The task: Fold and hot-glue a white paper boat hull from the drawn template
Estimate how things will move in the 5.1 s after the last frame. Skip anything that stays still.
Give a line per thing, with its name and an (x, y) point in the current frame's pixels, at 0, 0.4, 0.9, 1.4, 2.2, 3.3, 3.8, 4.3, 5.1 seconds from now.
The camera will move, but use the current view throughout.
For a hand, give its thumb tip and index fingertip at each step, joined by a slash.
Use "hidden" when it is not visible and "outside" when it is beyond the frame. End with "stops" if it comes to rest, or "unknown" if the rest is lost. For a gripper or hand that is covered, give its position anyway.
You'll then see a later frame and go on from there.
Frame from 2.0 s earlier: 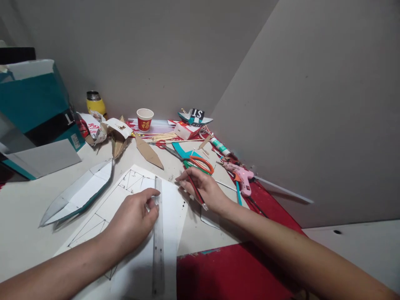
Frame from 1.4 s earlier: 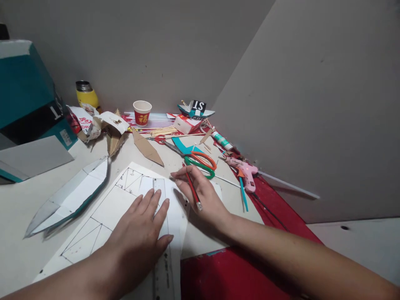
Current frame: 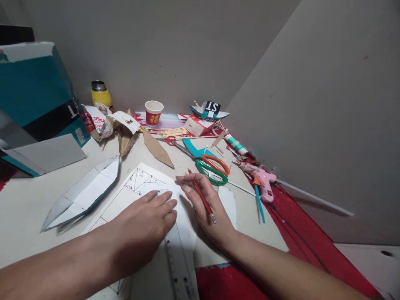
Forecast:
red pencil: (202, 197) (190, 201) (201, 198) (208, 196) (208, 198) (208, 197) (218, 195) (215, 196) (206, 199)
clear plastic ruler: (174, 253) (170, 227) (184, 231) (181, 216) (183, 210) (184, 210) (187, 214) (192, 217) (194, 199)
left hand: (161, 229)/(176, 220) (158, 223)/(163, 227) (160, 236)/(165, 242) (169, 240)/(175, 221) (195, 270)/(192, 218) (192, 272)/(191, 221) (191, 271)/(189, 220) (190, 272)/(188, 218) (189, 268)/(174, 215)
right hand: (186, 186)/(186, 183) (176, 194)/(172, 185) (185, 185)/(179, 186) (192, 180)/(185, 183) (188, 183)/(184, 184) (187, 182)/(184, 184) (193, 180)/(190, 180) (191, 186)/(188, 185) (190, 195)/(192, 195)

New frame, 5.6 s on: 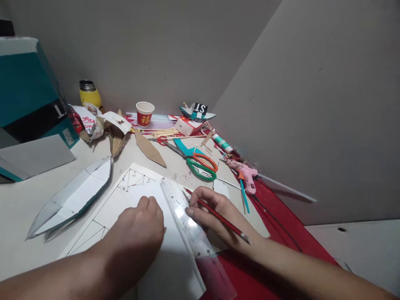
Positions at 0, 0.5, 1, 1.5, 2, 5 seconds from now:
red pencil: (217, 216) (203, 208) (186, 198) (185, 197) (190, 199) hidden
clear plastic ruler: (191, 231) (190, 201) (184, 195) (183, 195) (183, 193) (186, 196)
blank white paper sheet: (167, 242) (165, 239) (166, 234) (165, 233) (165, 233) (162, 240)
left hand: (159, 227)/(155, 221) (147, 236)/(158, 216) (162, 237)/(166, 212) (162, 239)/(166, 213) (165, 238)/(168, 213) (163, 243)/(167, 209)
right hand: (186, 209)/(196, 210) (194, 196)/(186, 198) (184, 188)/(176, 188) (181, 194)/(177, 190) (182, 200)/(178, 196) unknown

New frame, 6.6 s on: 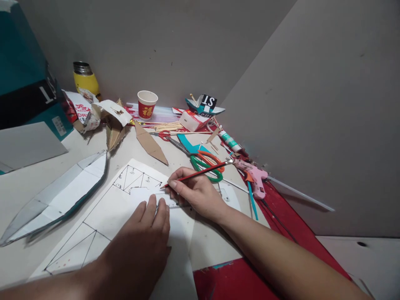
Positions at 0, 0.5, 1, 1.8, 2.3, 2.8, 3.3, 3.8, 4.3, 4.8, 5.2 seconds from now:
red pencil: (197, 174) (192, 175) (201, 165) (202, 207) (198, 197) (181, 190) (198, 179) (196, 175) (196, 175) (205, 186) (198, 185)
clear plastic ruler: (185, 199) (185, 199) (185, 199) (192, 198) (194, 186) (194, 185) (182, 178) (182, 176) (183, 177) (188, 191) (185, 193)
left hand: (170, 243)/(169, 212) (168, 245)/(169, 213) (170, 241)/(171, 211) (171, 243)/(170, 210) (179, 257)/(170, 219) (183, 266)/(173, 223) (182, 266)/(173, 224) (181, 262)/(174, 223) (180, 265)/(181, 223) (178, 258)/(179, 226) (178, 258)/(180, 227)
right hand: (167, 181)/(171, 185) (165, 183)/(168, 189) (178, 166)/(180, 172) (190, 204)/(183, 195) (187, 185)/(180, 183) (183, 179)/(177, 169) (170, 175)/(167, 180) (169, 171)/(164, 173) (168, 174)/(165, 173) (176, 187)/(171, 189) (171, 191)/(170, 193)

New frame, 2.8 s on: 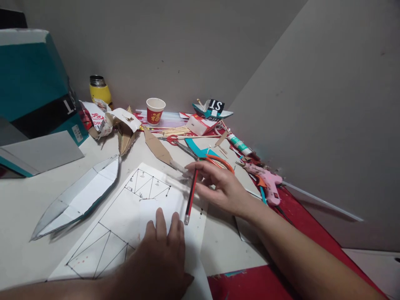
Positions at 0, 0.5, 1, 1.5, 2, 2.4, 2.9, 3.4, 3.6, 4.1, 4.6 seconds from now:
red pencil: (191, 193) (208, 184) (205, 179) (206, 180) (216, 190) (208, 189) stops
clear plastic ruler: (204, 189) (192, 182) (191, 180) (192, 181) (198, 195) stops
left hand: (195, 270)/(183, 227) (193, 270)/(183, 228) (192, 267)/(184, 226) (191, 269)/(192, 227) (190, 262)/(189, 230) (189, 262)/(190, 231) (187, 262)/(190, 231) (186, 263)/(190, 232) (188, 262)/(190, 230) (188, 263)/(187, 223) (187, 264)/(187, 221)
right hand: (193, 183)/(186, 173) (180, 179)/(176, 183) (179, 175)/(174, 176) (178, 177)/(175, 177) (186, 191)/(181, 193) (181, 195)/(180, 197) (181, 195)/(183, 196) (182, 194)/(182, 197) (182, 194)/(179, 197) (181, 191)/(176, 194) (184, 192)/(177, 194)

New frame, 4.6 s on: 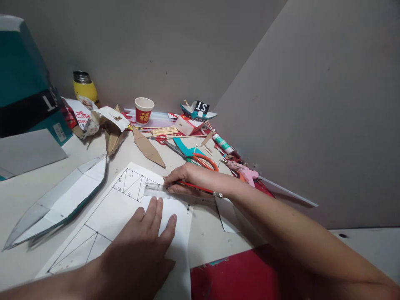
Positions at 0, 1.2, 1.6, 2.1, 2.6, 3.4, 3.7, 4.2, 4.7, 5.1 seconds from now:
red pencil: (194, 187) (184, 179) (183, 179) (184, 179) (183, 180) (185, 176) (185, 176) (194, 174) (215, 194) (212, 194)
clear plastic ruler: (183, 194) (179, 186) (178, 186) (178, 185) (179, 186) (179, 185) (179, 185) (184, 178) (195, 196) (195, 197)
right hand: (172, 190)/(165, 192) (169, 176)/(164, 183) (169, 176)/(166, 184) (170, 176)/(165, 184) (171, 177)/(169, 185) (173, 179)/(164, 184) (171, 178)/(163, 183) (175, 175)/(168, 179) (190, 193)/(183, 198) (188, 192)/(182, 197)

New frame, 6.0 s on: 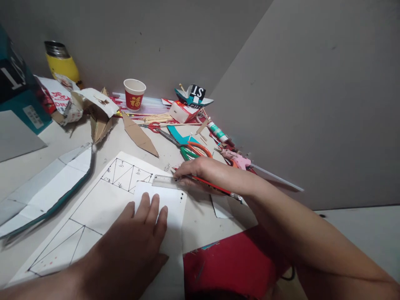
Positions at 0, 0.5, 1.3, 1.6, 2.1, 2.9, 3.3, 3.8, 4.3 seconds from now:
red pencil: (207, 183) (207, 183) (206, 180) (207, 179) (208, 184) (206, 189) (266, 213) (205, 207) (196, 208)
right hand: (183, 181)/(177, 188) (183, 180)/(178, 188) (183, 182)/(176, 187) (182, 184)/(177, 188) (184, 182)/(180, 189) (185, 183)/(183, 191) (203, 184)/(187, 171) (173, 193)/(163, 194) (168, 196)/(164, 197)

